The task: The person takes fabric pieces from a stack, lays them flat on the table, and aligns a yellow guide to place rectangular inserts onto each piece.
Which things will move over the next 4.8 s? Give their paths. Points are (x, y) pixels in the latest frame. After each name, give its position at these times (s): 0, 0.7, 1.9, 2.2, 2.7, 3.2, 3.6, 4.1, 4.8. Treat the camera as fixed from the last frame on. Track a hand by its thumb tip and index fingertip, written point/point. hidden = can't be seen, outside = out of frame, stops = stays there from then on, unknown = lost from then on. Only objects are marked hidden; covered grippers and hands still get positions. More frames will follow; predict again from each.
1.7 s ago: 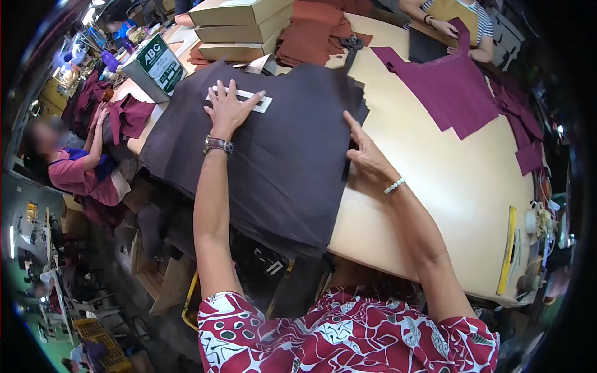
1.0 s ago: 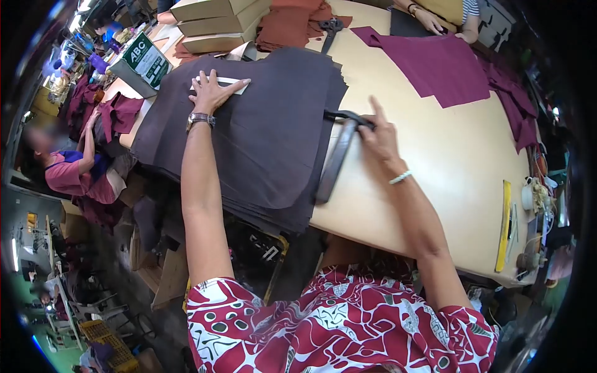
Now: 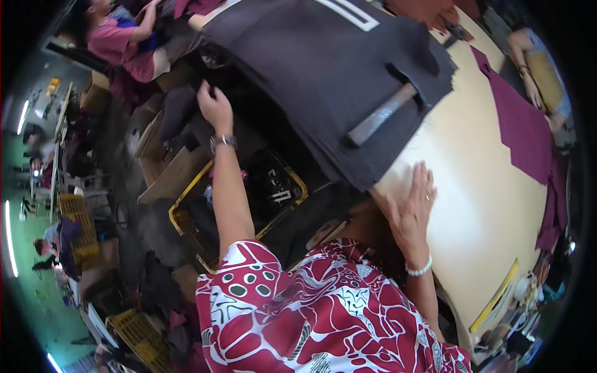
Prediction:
dark gray fabric piece: hidden (221, 131) (217, 126) (225, 125) (362, 157) (490, 123) (487, 180) (471, 220) (447, 190)
left hand: (217, 87)/(207, 80) (247, 156)/(247, 154) (225, 135)/(223, 134) (205, 83)/(204, 80) (457, 109)/(453, 97) (492, 52)/(490, 44) (448, 164)/(460, 165) (448, 222)/(436, 210) (421, 172)/(436, 155)
right hand: (391, 197)/(418, 165) (402, 204)/(425, 178) (396, 201)/(419, 177) (396, 181)/(418, 152) (429, 106)/(428, 88) (550, 171)/(551, 158) (497, 263)/(500, 252) (499, 278)/(505, 273) (479, 191)/(486, 192)

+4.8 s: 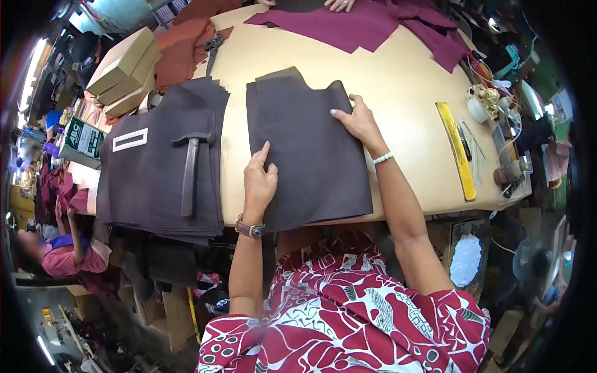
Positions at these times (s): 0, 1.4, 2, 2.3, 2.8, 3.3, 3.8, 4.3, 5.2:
dark gray fabric piece: (308, 149) (332, 147) (332, 145) (331, 145) (329, 149) stops
left hand: (269, 167)/(266, 142) (297, 157)/(296, 134) (297, 161)/(294, 135) (294, 152)/(291, 136) (284, 150)/(284, 139) (283, 149)/(282, 139) (286, 155)/(281, 137) (284, 151)/(280, 133) (383, 181)/(378, 158)
right hand: (335, 112)/(351, 101) (370, 122)/(391, 102) (377, 130)/(385, 118) (375, 127)/(377, 118) (370, 131)/(374, 119) (368, 133)/(373, 122) stops

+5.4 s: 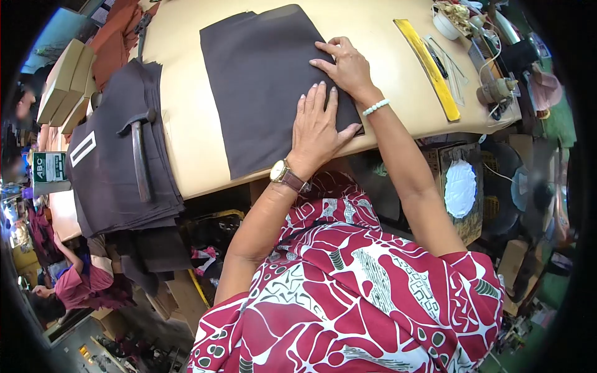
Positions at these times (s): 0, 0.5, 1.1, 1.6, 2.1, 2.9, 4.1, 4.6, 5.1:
dark gray fabric piece: (271, 91) (271, 84) (272, 86) (296, 137) (285, 126) (280, 118) (283, 114) (285, 118) (288, 118)
black thread snips: (437, 62) (437, 62) (437, 62) (437, 62) (432, 50) (344, 64) (342, 66) (368, 57) (430, 57)
left hand: (355, 125)/(332, 89) (356, 131)/(331, 90) (357, 132)/(332, 91) (331, 83)/(327, 69) (316, 68)/(304, 60) (319, 56)/(313, 40) (321, 59)/(317, 41) (320, 59)/(317, 42) (320, 64)/(322, 44)
right hand: (316, 59)/(319, 46) (359, 114)/(343, 88) (312, 26)/(310, 2) (327, 81)/(332, 43) (437, 57)/(439, 57) (342, 59)/(338, 47) (339, 62)/(343, 44) (365, 53)/(375, 40) (426, 52)/(448, 46)

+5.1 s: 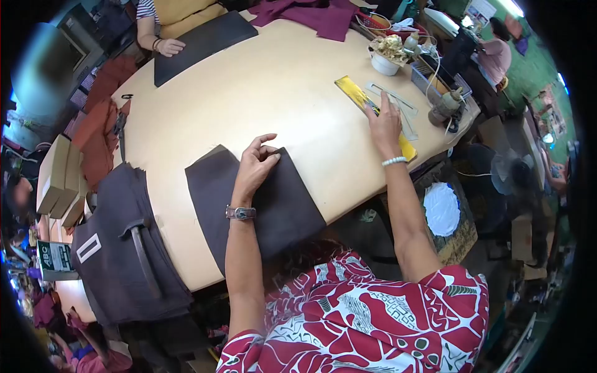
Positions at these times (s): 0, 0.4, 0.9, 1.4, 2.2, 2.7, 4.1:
dark gray fabric piece: (264, 210) (264, 199) (262, 209) (242, 217) (271, 216) (282, 204) hidden
black thread snips: (373, 108) (368, 120) stops
left hand: (278, 156)/(276, 136) (249, 170)/(228, 152) (229, 218)/(221, 212) (223, 222)/(194, 209) (208, 239)/(186, 220) (249, 233)/(219, 222) unknown
right hand: (368, 105)/(386, 90) (287, 156)/(296, 126) (245, 212)/(246, 183) (240, 196)/(232, 180) (349, 151)/(351, 126) (341, 165)/(353, 143) (374, 111)/(382, 105)

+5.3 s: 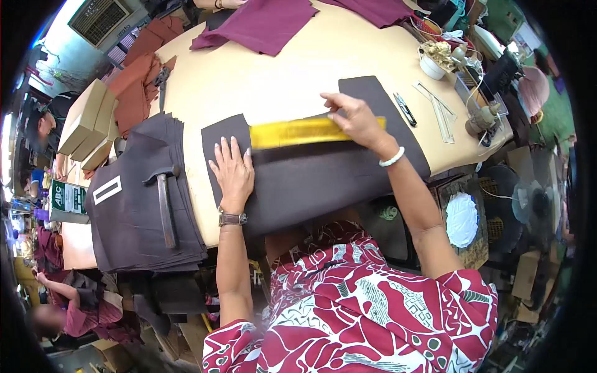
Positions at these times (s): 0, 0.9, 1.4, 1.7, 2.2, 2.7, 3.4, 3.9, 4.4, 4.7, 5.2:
yellow ruler: (315, 131) (300, 135) stops
black thread snips: (406, 110) (406, 110) (406, 110) (406, 110) (406, 89) (365, 87) (370, 91) stops
left hand: (248, 153)/(231, 140) (256, 177)/(246, 160) stops
right hand: (332, 115)/(323, 96) (366, 131)/(363, 117) (361, 135)/(358, 125) (363, 132)/(361, 122) (403, 96)/(406, 93) (371, 90)/(377, 81) (358, 135)/(358, 125) unknown

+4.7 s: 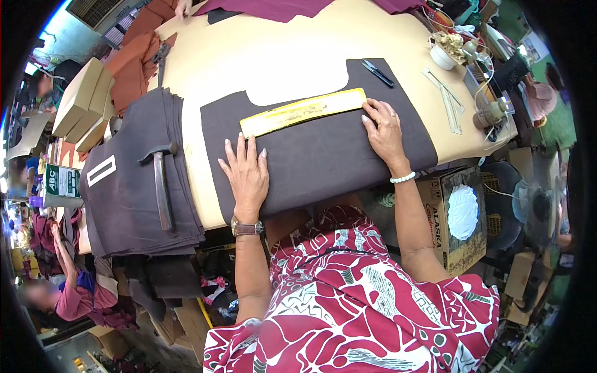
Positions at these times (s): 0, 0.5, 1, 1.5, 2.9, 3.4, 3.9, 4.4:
long white rectangular frame insert: (444, 90) (444, 90) (444, 90) (453, 104) (313, 132) (314, 131) (321, 126) (313, 131)
narrow white rectangular frame insert: (451, 112) (451, 112) (451, 107) (421, 101) stops
left hand: (263, 153)/(251, 136) (260, 148)/(251, 132) (263, 141)/(261, 128) (264, 139)/(261, 128) (273, 142)/(261, 126) (273, 142)/(261, 126) (272, 158)/(282, 146) (263, 164)/(282, 142)
right hand: (365, 118)/(365, 104) (359, 113)/(362, 101) (452, 122)/(458, 122) (477, 109)/(477, 101) (348, 112)/(352, 101) (355, 120)/(362, 106) (279, 159)/(285, 132) (319, 148)/(343, 112)

